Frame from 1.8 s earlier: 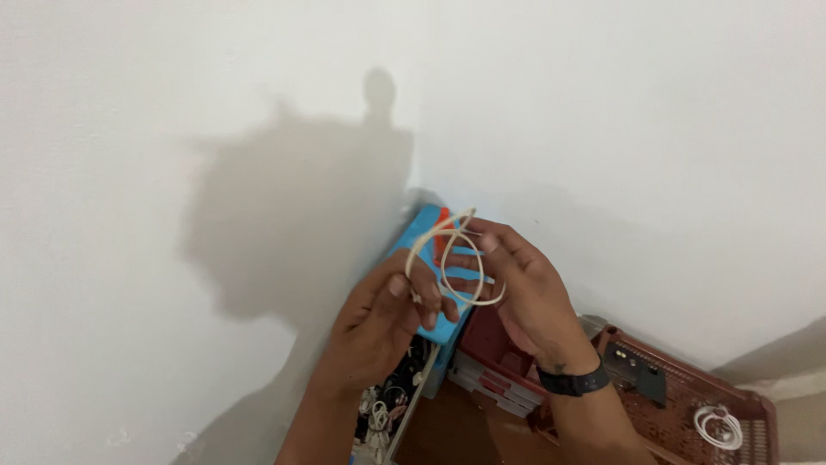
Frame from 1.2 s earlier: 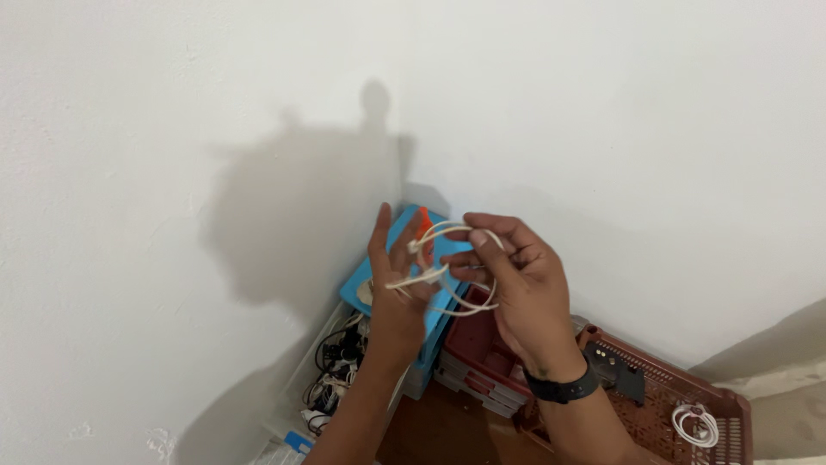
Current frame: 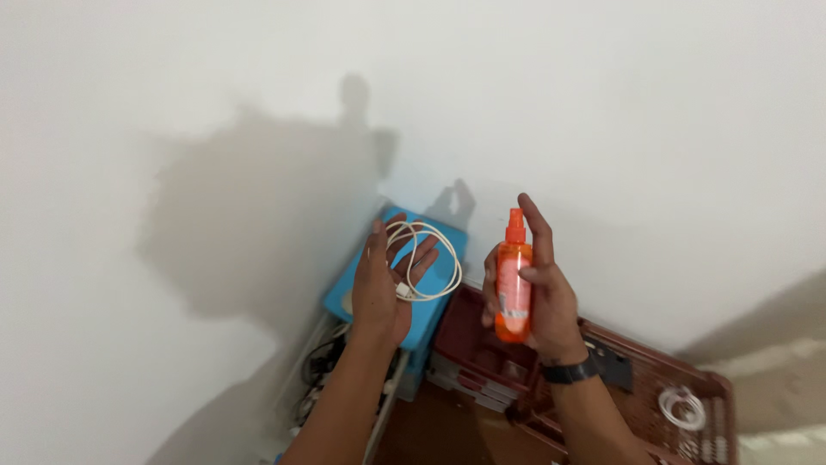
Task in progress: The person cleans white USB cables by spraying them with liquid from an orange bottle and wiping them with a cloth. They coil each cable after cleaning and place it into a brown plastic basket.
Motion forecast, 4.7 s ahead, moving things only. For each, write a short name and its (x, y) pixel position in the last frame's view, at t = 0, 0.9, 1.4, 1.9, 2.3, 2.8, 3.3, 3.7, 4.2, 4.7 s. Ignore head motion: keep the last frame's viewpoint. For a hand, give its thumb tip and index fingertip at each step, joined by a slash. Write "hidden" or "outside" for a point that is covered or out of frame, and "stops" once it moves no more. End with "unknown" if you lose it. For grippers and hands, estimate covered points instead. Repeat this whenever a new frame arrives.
white USB cable: (419, 261) (486, 252) (457, 254) (437, 257) (420, 254) (374, 245) (348, 267) (341, 274) (324, 280) (402, 338)
orange spray bottle: (514, 282) (540, 267) (507, 256) (488, 254) (476, 258) (439, 275) (402, 237) (393, 233) stops
beige cloth: (348, 302) (348, 302) (348, 302) (348, 302) (348, 302) (348, 302) (348, 302) (348, 302) (344, 293) (353, 266)
left hand: (375, 226)/(401, 219) (467, 214)/(492, 207) (433, 220)/(455, 212) (408, 221)/(432, 217) (382, 221)/(407, 215) (319, 224)/(347, 208) (299, 244)/(331, 235) (290, 251)/(321, 244) (272, 263)/(303, 254) (344, 247)/(377, 239)
right hand: (518, 270)/(521, 197) (513, 271)/(526, 224) (482, 262)/(495, 217) (468, 261)/(479, 219) (458, 263)/(471, 222) (427, 282)/(433, 239) (398, 239)/(416, 191) (393, 243)/(405, 209) (373, 290)/(369, 271) (395, 280)/(388, 253)

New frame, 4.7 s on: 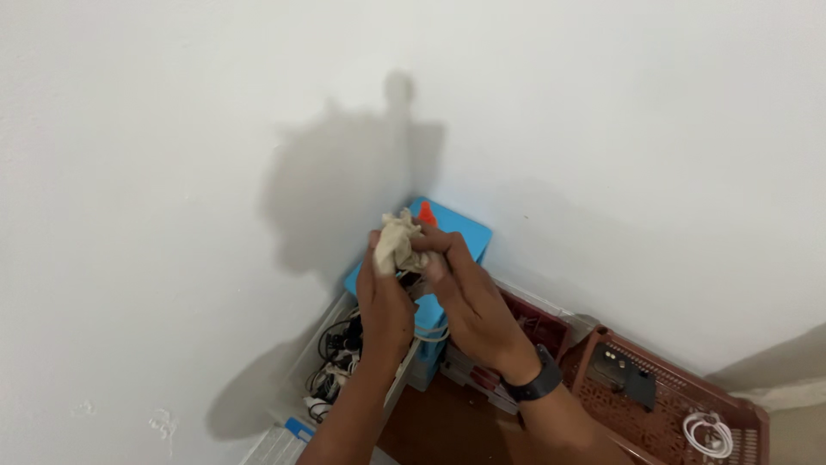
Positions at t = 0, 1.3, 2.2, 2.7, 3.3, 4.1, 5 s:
white USB cable: (429, 333) (532, 274) (494, 352) (458, 385) (494, 307) (485, 319) (532, 265)
beige cloth: (400, 243) (654, 264) (544, 241) (543, 253) (537, 291) (532, 288) (560, 266)
left hand: (379, 239)/(410, 235) (441, 247)/(443, 231) (509, 260)/(503, 245) (511, 234)/(519, 224) (431, 164)/(441, 161) (432, 166)/(463, 169) (529, 226)/(540, 223)
right hand: (426, 274)/(422, 248) (666, 268)/(636, 243) (535, 241)/(522, 262) (536, 241)/(501, 222) (529, 288)/(500, 284) (517, 292)/(494, 294) (549, 267)/(523, 255)

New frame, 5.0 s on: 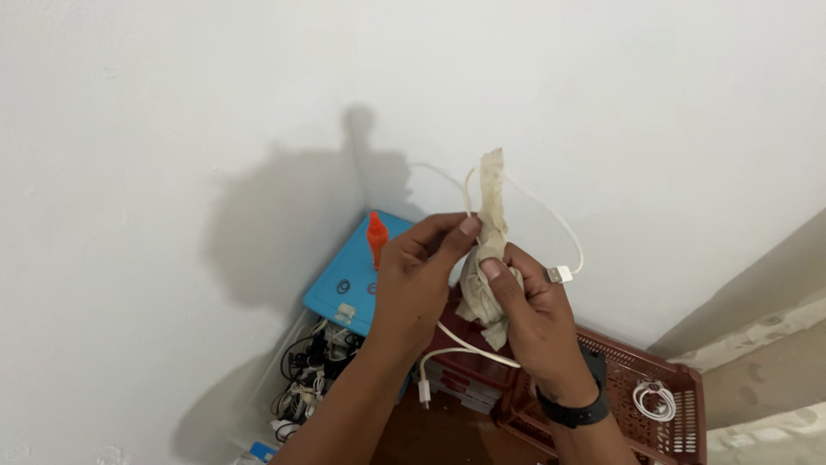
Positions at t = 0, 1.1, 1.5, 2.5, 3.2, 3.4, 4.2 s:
white USB cable: (478, 265) (496, 256) (562, 250) (604, 219) (581, 244) (574, 262) (509, 240)
beige cloth: (488, 265) (581, 265) (604, 267) (631, 310) (613, 303) (600, 292) (598, 305)
left hand: (470, 228)/(482, 224) (454, 251)/(459, 272) (519, 253)/(517, 252) (592, 161)/(599, 168) (528, 198)/(546, 195) (581, 249)/(591, 248) (525, 231)/(545, 236)
right hand: (493, 265)/(470, 256) (595, 263)/(560, 261) (610, 267)/(583, 270) (637, 312)/(634, 336) (619, 306)/(593, 303) (605, 295)/(582, 288) (614, 308)/(624, 266)

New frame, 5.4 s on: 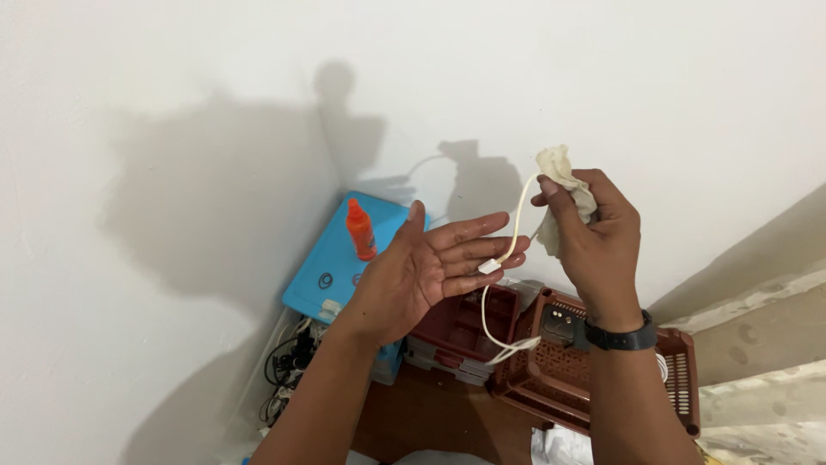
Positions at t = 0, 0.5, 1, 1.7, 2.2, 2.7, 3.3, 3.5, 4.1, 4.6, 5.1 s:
white USB cable: (501, 271) (496, 296) (484, 341) (592, 339) (464, 271) (473, 277) (531, 312) (542, 300) (489, 281) (531, 237) (483, 201)
beige cloth: (563, 196) (539, 214) (489, 282) (567, 270) (588, 251) (480, 298) (566, 285) (573, 255) (484, 314) (582, 255) (620, 298)
left hand: (417, 201)/(505, 223) (495, 282)/(504, 252) (463, 232)/(459, 219) (477, 249)/(474, 252) (448, 236)/(451, 245) (444, 221)/(463, 227) (463, 261)/(474, 266) (475, 274)/(492, 286) (456, 216)/(463, 204) (475, 254)/(482, 241) (415, 203)/(439, 206)
right hand: (548, 185)/(544, 183) (524, 204)/(528, 207) (462, 272)/(464, 258) (544, 258)/(530, 239) (580, 218)/(593, 235) (475, 261)/(458, 243) (520, 285)/(514, 278) (532, 255)/(530, 240) (467, 337)/(446, 335) (560, 243)/(576, 230) (663, 222)/(623, 253)

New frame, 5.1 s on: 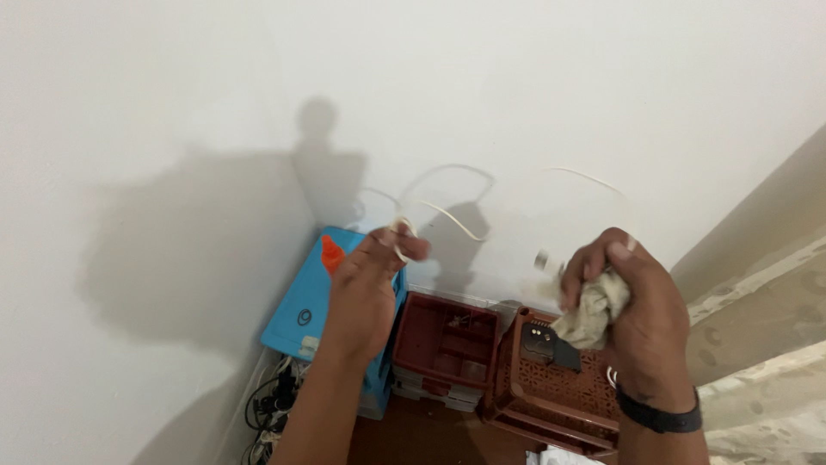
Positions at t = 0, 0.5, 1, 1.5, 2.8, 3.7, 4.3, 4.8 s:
white USB cable: (452, 226) (400, 274) (521, 260) (470, 271) (478, 300) (447, 272) (453, 269) (457, 263)
beige cloth: (589, 307) (568, 409) (655, 298) (539, 332) (551, 353) (526, 303) (489, 318) (476, 324)
left hand: (387, 234)/(411, 234) (345, 217)/(348, 199) (444, 279)/(451, 285) (429, 271)/(453, 282) (454, 296)/(461, 301) (430, 261)/(438, 263) (442, 262)/(448, 255) (448, 263)/(445, 256)
right hand: (619, 232)/(587, 264) (543, 368)/(511, 378) (731, 226)/(665, 248) (520, 279)/(510, 300) (539, 334)/(524, 328) (503, 267)/(496, 260) (486, 255)/(463, 254) (455, 282)/(438, 270)

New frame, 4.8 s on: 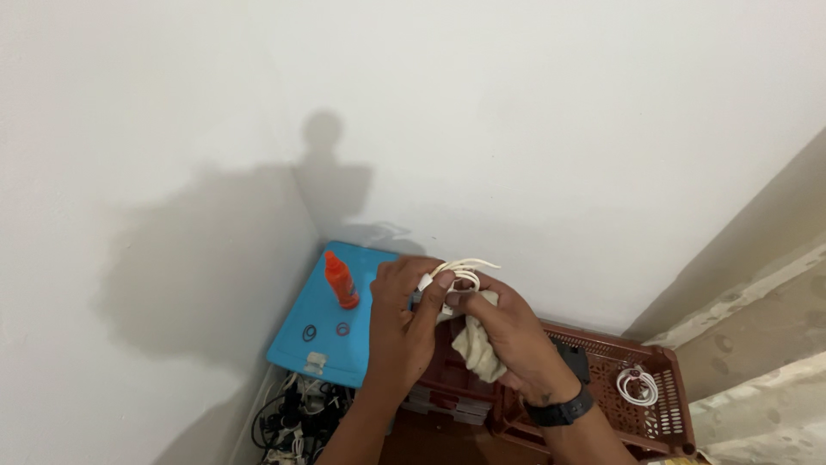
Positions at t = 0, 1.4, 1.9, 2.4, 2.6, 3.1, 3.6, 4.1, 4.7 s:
white USB cable: (458, 276) (469, 290) (460, 272) (458, 281) (442, 275) (447, 290) (574, 319) (676, 371) (668, 370)
beige cloth: (479, 338) (502, 311) (489, 315) (499, 339) (488, 336) (499, 339) (577, 368) (677, 412) (664, 406)
left hand: (448, 277)/(446, 270) (463, 303)/(468, 292) (453, 291)/(447, 277) (452, 291)/(459, 273) (444, 288)/(451, 273) (458, 299)/(471, 285) (555, 326)/(558, 313) (634, 368)/(630, 358) (634, 376)/(627, 362)
right hand: (457, 296)/(441, 283) (485, 271)/(476, 270) (468, 287)/(466, 265) (481, 290)/(471, 290) (469, 291)/(494, 280) (483, 310)/(497, 291) (562, 339)/(576, 326) (670, 380)/(682, 376) (660, 376)/(667, 368)

